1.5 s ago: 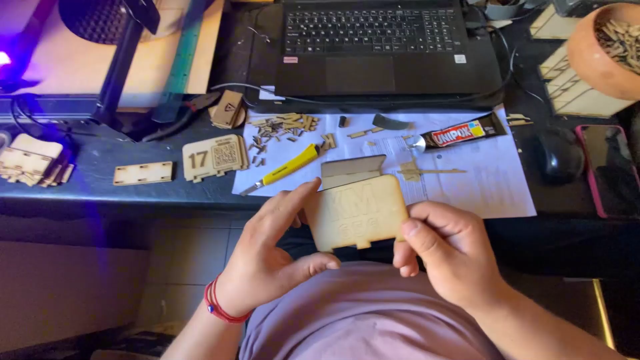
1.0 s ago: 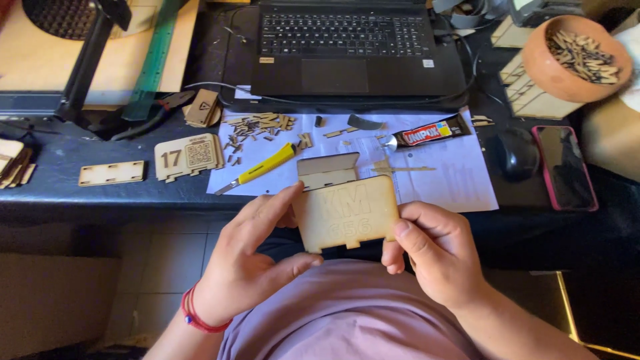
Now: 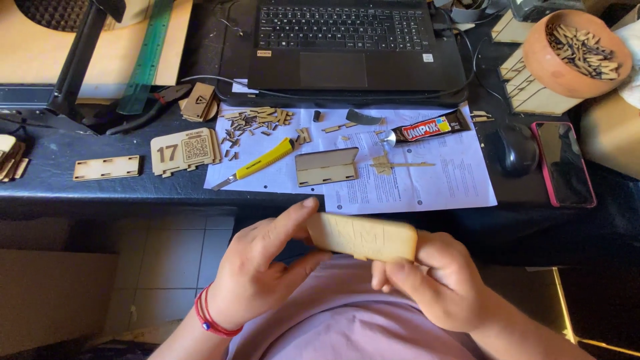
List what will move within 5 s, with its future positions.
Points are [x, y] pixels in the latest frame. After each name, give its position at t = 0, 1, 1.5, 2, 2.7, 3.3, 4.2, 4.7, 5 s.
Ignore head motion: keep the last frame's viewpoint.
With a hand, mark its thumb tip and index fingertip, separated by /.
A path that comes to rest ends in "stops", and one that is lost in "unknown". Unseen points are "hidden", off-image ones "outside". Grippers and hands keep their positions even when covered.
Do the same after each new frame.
engraved wooden plaque with tabs: [362, 237] [411, 212] [435, 191] [372, 225] [327, 221] [327, 211] [337, 221] [317, 219] [322, 225]
wooden number 21 sign on slotted base: [326, 167] [328, 169] [334, 179] [324, 167] stops
thin wooden glue applicator stick: [405, 165] [405, 165] [405, 165] [405, 165] [399, 166] [403, 149] [398, 154] [405, 153] [415, 149]
left hand: [324, 254]/[311, 202] [294, 172]/[300, 167] [303, 193]/[303, 188] [303, 196]/[309, 194] [310, 211]/[312, 210] [314, 199]/[314, 197] [327, 207]/[331, 201] [297, 211]/[306, 212] [306, 217]/[310, 215]
right hand: [391, 264]/[380, 285] [431, 247]/[427, 220] [451, 229]/[449, 199] [409, 245]/[387, 224] [413, 167]/[404, 164] [415, 157]/[414, 152] [416, 159]/[410, 160] [417, 156]/[408, 161] [429, 157]/[417, 170]

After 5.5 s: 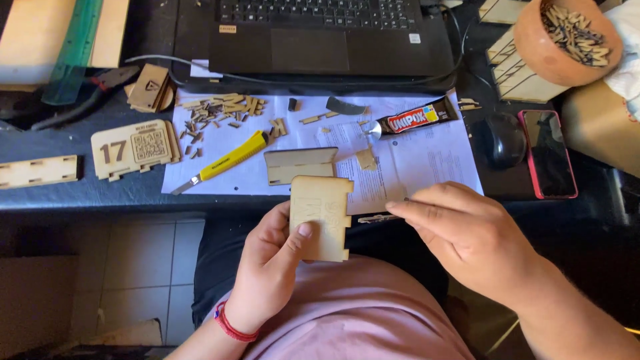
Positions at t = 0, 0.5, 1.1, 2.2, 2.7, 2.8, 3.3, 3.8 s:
engraved wooden plaque with tabs: [320, 218] [325, 222] [327, 225] [334, 229] [337, 230] [338, 229] [345, 235] [342, 230]
thin wooden glue applicator stick: [385, 217] [379, 222] [381, 231] [392, 229] [394, 239] [398, 233] [391, 235] [392, 250]
left hand: [306, 225]/[316, 206] [311, 231]/[320, 211] [314, 234]/[322, 211] [322, 238]/[328, 216] [324, 239]/[330, 217] [325, 239]/[331, 216] [331, 250]/[332, 223] [329, 240]/[333, 218]
right hand: [411, 219]/[392, 204] [408, 215]/[386, 209] [411, 221]/[390, 220] [417, 221]/[404, 220] [414, 227]/[402, 230] [420, 221]/[407, 224] [408, 232]/[410, 238] [413, 244]/[429, 258]

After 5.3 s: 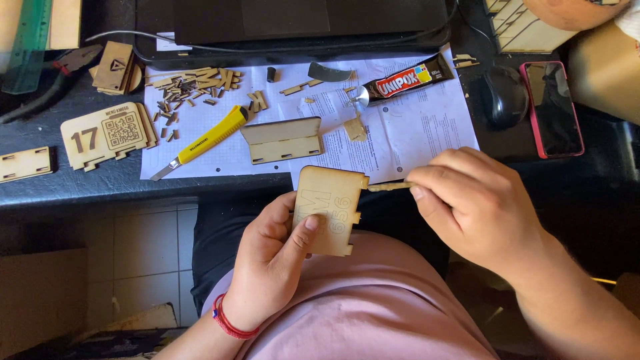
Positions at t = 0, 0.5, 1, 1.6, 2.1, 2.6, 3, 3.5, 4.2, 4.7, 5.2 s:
engraved wooden plaque with tabs: [327, 211] [331, 212] [323, 201] [322, 198] [321, 198] [323, 199] [321, 198] [321, 202] [284, 196] [223, 221] [217, 221]
thin wooden glue applicator stick: [394, 186] [396, 183] [374, 237] [373, 233] [378, 238] [380, 237] [376, 236] [395, 211] [380, 245] [381, 131] [364, 113]
left hand: [313, 219]/[322, 198] [315, 220]/[325, 200] [310, 208]/[320, 190] [310, 206]/[319, 189] [309, 206]/[318, 189] [310, 209]/[316, 185] [308, 207]/[314, 184] [307, 211]/[316, 189] [282, 214]/[291, 194] [194, 239]/[197, 220] [194, 244]/[194, 227]
right hand: [417, 180]/[411, 183] [413, 180]/[409, 177] [389, 229]/[387, 230] [394, 226]/[388, 226] [395, 228]/[391, 227] [397, 224]/[393, 226] [392, 225]/[390, 225] [412, 208]/[409, 200] [393, 262]/[385, 260] [390, 142]/[386, 140] [377, 123]/[382, 130]

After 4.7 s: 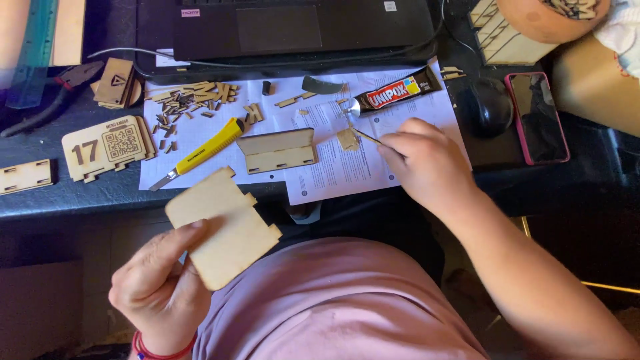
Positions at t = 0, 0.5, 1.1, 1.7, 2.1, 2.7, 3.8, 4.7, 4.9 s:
engraved wooden plaque with tabs: [222, 228] [216, 229] [219, 227] [248, 229] [246, 231] [245, 231] [297, 221] [313, 221] [315, 220]
thin wooden glue applicator stick: [374, 140] [358, 123] [364, 121] [366, 134] [361, 124] [356, 120] [519, 102] [378, 195] [382, 201]
left hand: [194, 246]/[197, 228] [194, 252]/[194, 235] [185, 254]/[202, 236] [236, 243]/[234, 234] [234, 245]/[233, 235] [232, 246]/[231, 236] [287, 229]/[262, 179] [301, 228]/[293, 192] [301, 228]/[292, 191]
right hand: [383, 151]/[380, 148] [371, 132]/[375, 139] [381, 130]/[380, 135] [374, 138]/[373, 135] [372, 128]/[368, 126] [371, 126]/[366, 122] [539, 137]/[548, 120] [404, 198]/[395, 190] [406, 200]/[403, 195]

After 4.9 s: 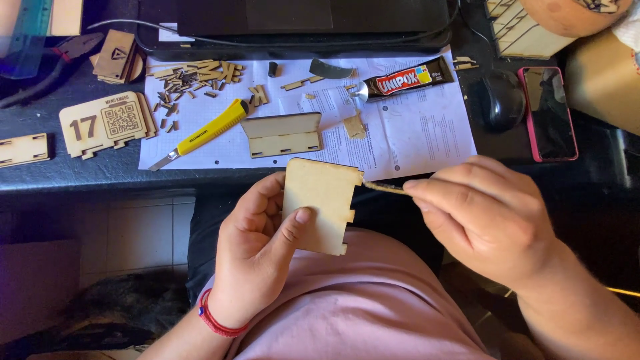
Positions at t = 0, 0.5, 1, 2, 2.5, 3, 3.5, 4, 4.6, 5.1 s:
engraved wooden plaque with tabs: [320, 206] [321, 207] [323, 209] [324, 205] [322, 204] [327, 206] [329, 207] [328, 206] [261, 211] [259, 218]
thin wooden glue applicator stick: [391, 189] [397, 181] [387, 190] [378, 216] [379, 220] [385, 215] [386, 217] [380, 219] [383, 125] [365, 107]
left hand: [306, 213]/[298, 176] [309, 214]/[301, 177] [311, 216]/[303, 179] [313, 211]/[305, 176] [311, 210]/[302, 173] [316, 212]/[308, 176] [315, 212]/[309, 175] [316, 210]/[309, 173] [251, 222]/[231, 184] [248, 225]/[233, 189]
right hand: [416, 189]/[414, 183] [426, 176]/[420, 182] [415, 185]/[407, 189] [400, 213]/[391, 214] [406, 222]/[398, 217] [408, 212]/[403, 204] [409, 216]/[405, 205] [401, 218]/[398, 208] [397, 134]/[389, 125] [377, 117]/[371, 110]

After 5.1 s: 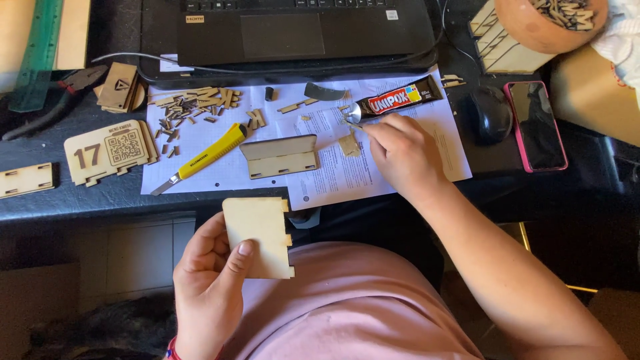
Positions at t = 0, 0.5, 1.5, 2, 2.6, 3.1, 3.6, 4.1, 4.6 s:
engraved wooden plaque with tabs: [258, 238] [258, 237] [260, 236] [297, 211] [307, 208] [306, 209] [310, 212] stops
thin wooden glue applicator stick: [358, 126] [357, 129] [365, 138] [365, 237] [357, 240] [355, 245] [357, 254] [358, 254] [371, 262]
left hand: [247, 245]/[233, 210] [248, 245]/[230, 210] [251, 244]/[236, 210] [286, 217]/[275, 190] [297, 216]/[283, 187] [297, 219]/[282, 187] [299, 218]/[290, 188] [302, 222]/[295, 193] [301, 223]/[291, 192]
right hand: [370, 135]/[363, 128] [371, 143]/[362, 133] [371, 142]/[361, 134] [395, 238]/[375, 228] [385, 235]/[366, 233] [390, 243]/[364, 241] [388, 244]/[365, 245] [379, 245]/[368, 242] [397, 258]/[384, 250]

